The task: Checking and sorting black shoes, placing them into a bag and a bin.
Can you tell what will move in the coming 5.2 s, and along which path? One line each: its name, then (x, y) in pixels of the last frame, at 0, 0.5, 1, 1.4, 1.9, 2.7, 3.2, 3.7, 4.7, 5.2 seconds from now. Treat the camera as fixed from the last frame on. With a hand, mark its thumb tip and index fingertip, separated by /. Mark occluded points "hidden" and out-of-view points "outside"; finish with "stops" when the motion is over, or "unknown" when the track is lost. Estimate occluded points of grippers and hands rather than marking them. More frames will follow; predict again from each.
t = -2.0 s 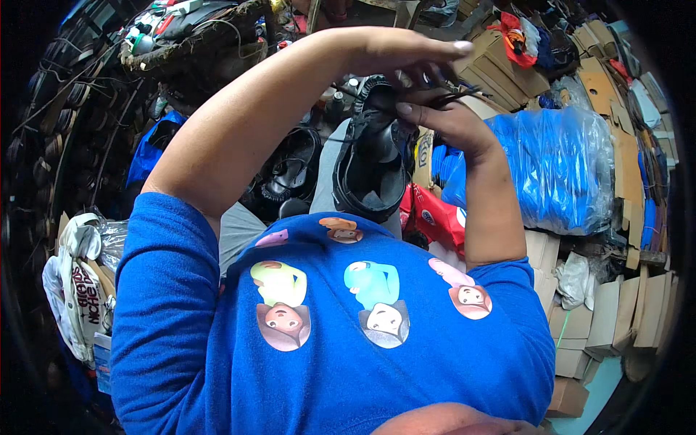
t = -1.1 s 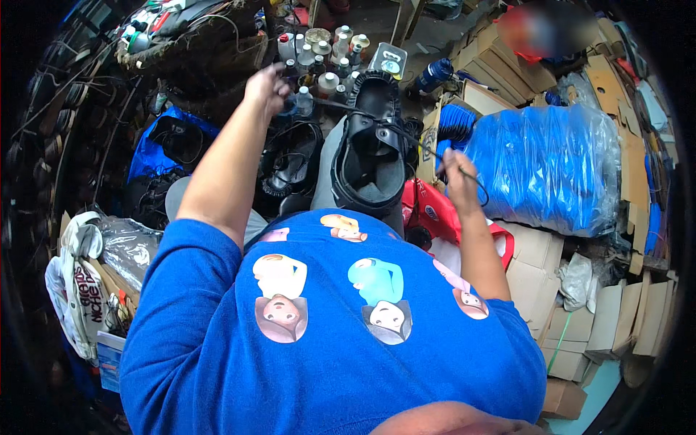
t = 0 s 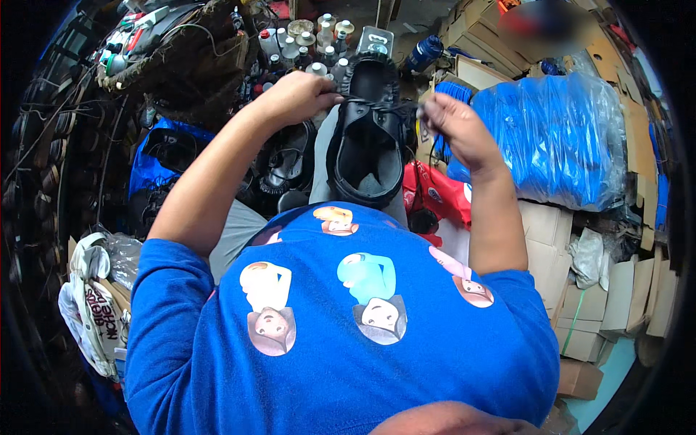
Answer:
black laced shoe upper: (368, 136) (358, 143) (359, 141) (355, 139) (354, 142) (366, 144) (356, 143) (378, 148) (426, 246) hidden
left hand: (340, 101)/(329, 96) (387, 78)/(389, 65) (352, 80)/(359, 66) (353, 89)/(352, 58) (338, 93)/(353, 77) (337, 96)/(340, 90) (321, 92)/(321, 93) (366, 94)/(362, 89) (245, 139)/(245, 133) (252, 181)/(251, 169)
right hand: (428, 106)/(416, 112) (370, 106)/(350, 92) (372, 75)/(357, 76) (362, 74)/(352, 70) (364, 81)/(365, 71) (358, 101)/(356, 108) (380, 135)/(375, 140) (386, 160)/(396, 137) (429, 285)/(436, 285) (435, 259)/(439, 260)

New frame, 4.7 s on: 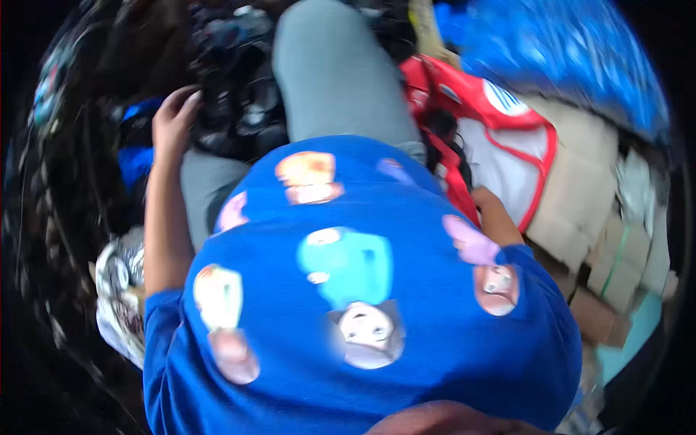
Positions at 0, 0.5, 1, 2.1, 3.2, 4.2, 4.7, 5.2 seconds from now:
black leather shoe upper: hidden (244, 97) (226, 92) (208, 119) (283, 88) (287, 67) (437, 123) (438, 123)
black leather shoe upper: hidden hidden hidden hidden (210, 141) (130, 188) (63, 204) (74, 166)
red tote bag: (484, 141) (484, 141) (479, 122) (362, 166) (362, 166) (362, 166) (478, 148) (476, 137)
left hand: (195, 97)/(194, 89) (226, 130)/(221, 119) (207, 103)/(213, 93) (133, 156)/(147, 130) (242, 140)/(238, 147) (101, 257)/(103, 216) (92, 152)/(110, 111) (80, 140)/(101, 97)
right hand: (458, 193)/(465, 191) (460, 163)/(465, 162) (440, 80)/(439, 76) (279, 62)/(272, 41) (376, 97)/(340, 63) (378, 116)/(368, 87) (449, 121)/(450, 122) (421, 142)/(438, 143)

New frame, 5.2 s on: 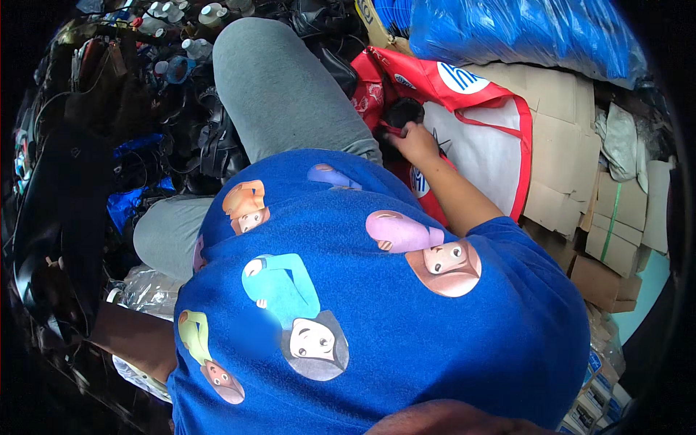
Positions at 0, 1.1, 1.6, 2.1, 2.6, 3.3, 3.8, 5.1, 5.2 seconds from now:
black leather shoe upper: (402, 115) (415, 91) outside outside (249, 45) (262, 45) (280, 49) (239, 63) (214, 59)
black leather shoe upper: (60, 228) (96, 186) (241, 57) (248, 59) (254, 87) (266, 75) (281, 75) (241, 85) (212, 88)
left hand: (60, 206)/(70, 160) (86, 222)/(67, 165) (275, 127)/(275, 108) (247, 140)/(263, 101) (242, 129)/(224, 94) (262, 121)/(233, 84) (247, 70)/(264, 44) (119, 101)/(105, 100) (182, 93)/(173, 75)
right hand: (388, 138)/(406, 135) (428, 84)/(420, 81) (564, 33)/outside (561, 17)/outside (268, 72)/(268, 38) (298, 122)/(274, 59) (317, 142)/(297, 96) (282, 139)/(271, 111) (250, 135)/(238, 111)

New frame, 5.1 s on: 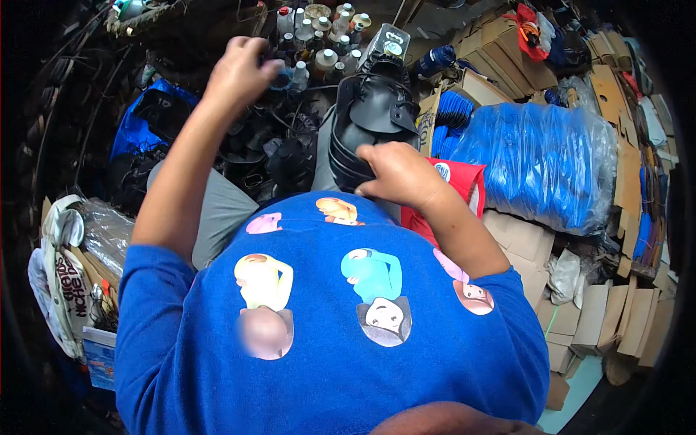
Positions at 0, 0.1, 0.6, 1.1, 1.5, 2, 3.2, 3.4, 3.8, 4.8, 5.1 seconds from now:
black leather shoe upper: (373, 122) (375, 109) (344, 113) (349, 110) (351, 111) (350, 116) (368, 118) (378, 118) (386, 129) stops
black leather shoe upper: (364, 136) (360, 124) (330, 114) (333, 110) (335, 111) (334, 116) (352, 126) (364, 127) (380, 145) (375, 141) (375, 140)
left hand: (273, 58)/(262, 44) (350, 110)/(344, 91) (349, 174)/(348, 145) (341, 180)/(349, 159) (347, 174)/(341, 173) (344, 170)/(341, 172) (385, 197)/(357, 181) (406, 188)/(380, 181) (377, 151)/(350, 140) (527, 62)/(526, 60) (503, 54)/(494, 42)
right hand: (366, 189)/(368, 167) (350, 172)/(355, 150) (392, 126)/(391, 124) (369, 114)/(360, 115) (382, 117)/(377, 114) (383, 127)/(376, 115) (400, 90)/(414, 115) (427, 88)/(429, 94) (450, 90)/(440, 90) (412, 89)/(415, 65) (427, 85)/(405, 90)

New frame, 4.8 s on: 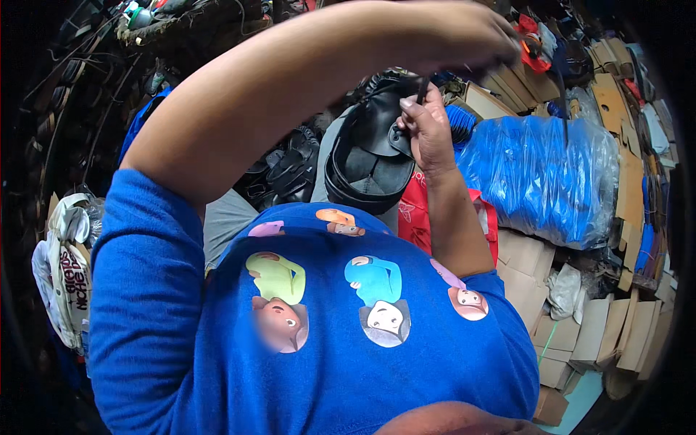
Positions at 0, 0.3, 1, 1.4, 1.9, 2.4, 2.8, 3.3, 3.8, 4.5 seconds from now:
black leather shoe upper: (373, 141) (374, 141) (378, 146) (379, 149) (380, 152) (380, 144) (386, 138) (380, 138) (385, 138) (396, 145)
black leather shoe upper: (367, 154) (368, 154) (372, 158) (372, 160) (373, 164) (374, 155) (379, 150) (373, 150) (377, 149) (389, 156)
left hand: (515, 69)/(515, 68) (491, 64)/(485, 51) (390, 104)/(384, 89) (388, 111)/(381, 93) (388, 95)/(379, 98) (385, 103)/(388, 85) (438, 58)/(451, 51) (344, 69)/(326, 69) (354, 51)/(370, 59) (418, 38)/(418, 76)
right hand: (404, 103)/(409, 79) (417, 99)/(397, 104) (389, 85)/(397, 66) (405, 75)/(409, 76) (402, 81)/(402, 79) (435, 109)/(422, 100) (407, 104)/(408, 95) (415, 104)/(420, 102) (467, 75)/(466, 60) (412, 88)/(395, 73)

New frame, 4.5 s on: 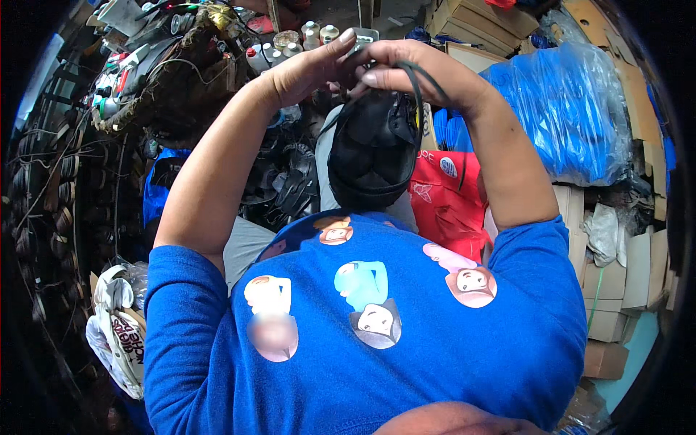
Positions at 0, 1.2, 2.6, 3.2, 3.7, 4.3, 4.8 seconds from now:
black leather shoe upper: (373, 141) (347, 136) (357, 139) (356, 147) (353, 140) (361, 140) (363, 141)
black leather shoe upper: (370, 154) (349, 149) (358, 152) (357, 162) (354, 153) (361, 153) (363, 154)
left hand: (350, 31)/(374, 63) (270, 109)/(277, 114) (315, 136)/(304, 133) (345, 131)/(347, 125) (337, 98)/(339, 85) (352, 101)/(362, 84) (354, 100)/(359, 87)
right hand: (366, 81)/(346, 72) (433, 147)/(421, 166) (352, 103)/(340, 92) (347, 138)/(345, 125) (353, 88)/(342, 98) (354, 72)/(363, 69) (372, 97)/(371, 86)

